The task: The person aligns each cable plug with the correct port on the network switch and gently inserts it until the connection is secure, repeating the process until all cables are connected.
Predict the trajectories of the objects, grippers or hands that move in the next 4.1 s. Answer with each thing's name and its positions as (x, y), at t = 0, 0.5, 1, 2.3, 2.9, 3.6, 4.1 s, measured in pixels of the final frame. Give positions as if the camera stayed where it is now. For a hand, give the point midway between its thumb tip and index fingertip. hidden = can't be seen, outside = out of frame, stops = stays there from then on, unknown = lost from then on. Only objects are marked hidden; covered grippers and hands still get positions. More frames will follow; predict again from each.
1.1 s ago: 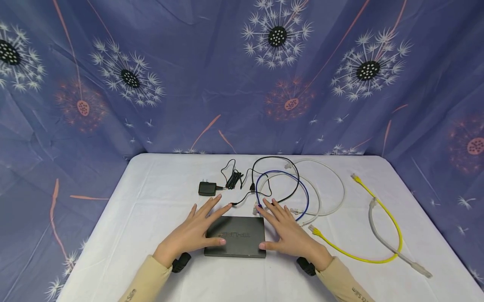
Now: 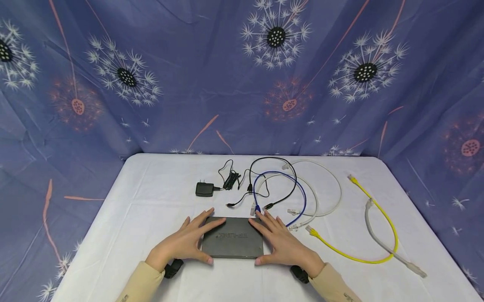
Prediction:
dark gray network switch: (233, 237) (233, 238) (233, 236) (238, 225) (237, 214) (235, 204) (236, 196)
right hand: (257, 241) (256, 241) (257, 239) (263, 229) (263, 220) (263, 214) (262, 211)

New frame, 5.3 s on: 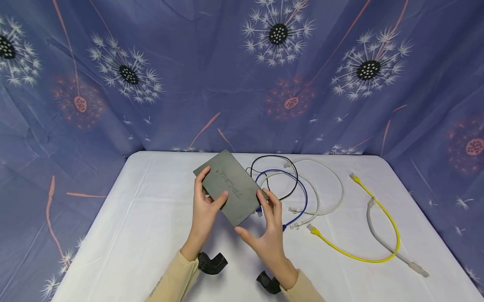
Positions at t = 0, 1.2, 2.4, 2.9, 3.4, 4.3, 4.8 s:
dark gray network switch: (231, 187) (222, 191) (222, 196) (217, 197) (214, 198) (209, 200) (206, 200)
left hand: (222, 179) (218, 180) (220, 184) (216, 185) (212, 185) (208, 189) (204, 190)
right hand: (253, 209) (242, 226) (258, 207) (263, 200) (260, 197) (252, 198) (248, 198)

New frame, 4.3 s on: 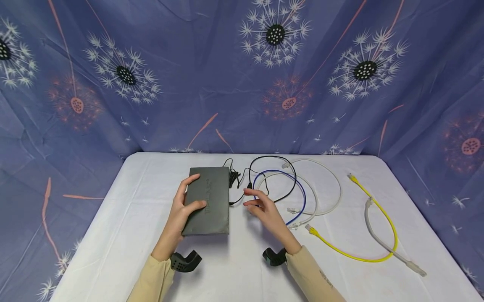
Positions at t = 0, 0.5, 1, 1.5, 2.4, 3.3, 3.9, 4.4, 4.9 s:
dark gray network switch: (207, 200) (204, 201) (201, 203) (202, 203) (204, 205) (211, 206) (215, 209) (219, 211) (220, 212)
left hand: (206, 189) (202, 190) (200, 192) (200, 192) (203, 194) (209, 194) (214, 196) (218, 198) (219, 199)
right hand: (250, 198) (246, 199) (244, 200) (242, 202) (252, 195) (269, 187) (276, 186) (270, 188) (264, 187)

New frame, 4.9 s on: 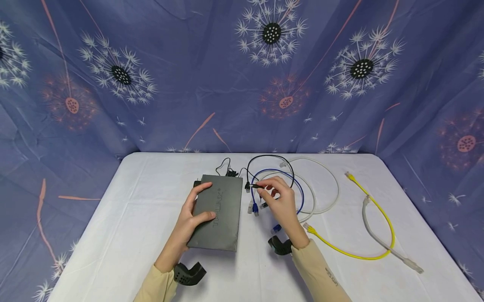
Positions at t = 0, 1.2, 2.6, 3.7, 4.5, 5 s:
dark gray network switch: (217, 212) (221, 216) (224, 220) (225, 218) (223, 216) (222, 215)
left hand: (216, 199) (221, 201) (226, 204) (226, 204) (224, 201) (223, 202)
right hand: (262, 187) (258, 189) (259, 191) (260, 191) (266, 189) (275, 191)

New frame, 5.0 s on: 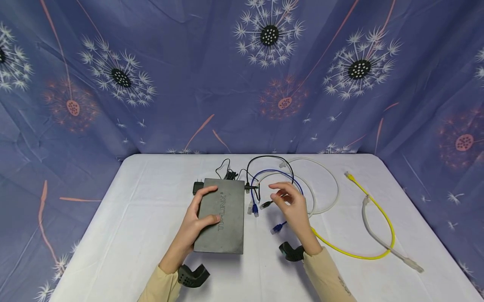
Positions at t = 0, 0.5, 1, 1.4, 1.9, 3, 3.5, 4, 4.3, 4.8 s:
yellow ethernet cable: (393, 241) (393, 241) (393, 241) (393, 241) (393, 241) (394, 243) (389, 239) (374, 233) (361, 233) (351, 232)
gray ethernet cable: (372, 236) (372, 236) (372, 236) (372, 236) (372, 236) (372, 236) (369, 233) (357, 228) (344, 228) (334, 228)
right hand: (274, 191) (288, 196) (303, 202) (313, 207) (318, 216) (319, 231) (314, 226) (303, 218) (292, 213) (286, 207)

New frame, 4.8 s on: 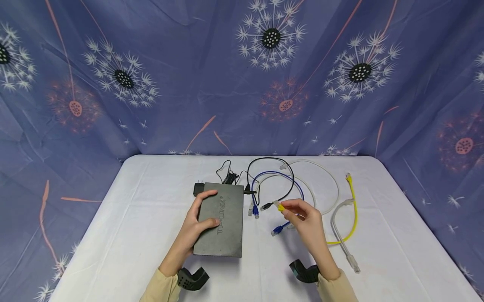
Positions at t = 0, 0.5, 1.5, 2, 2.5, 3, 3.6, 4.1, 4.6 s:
yellow ethernet cable: (352, 233) (344, 234) (337, 233) (334, 231) (332, 230) stops
right hand: (287, 208) (280, 203) (266, 203) stops

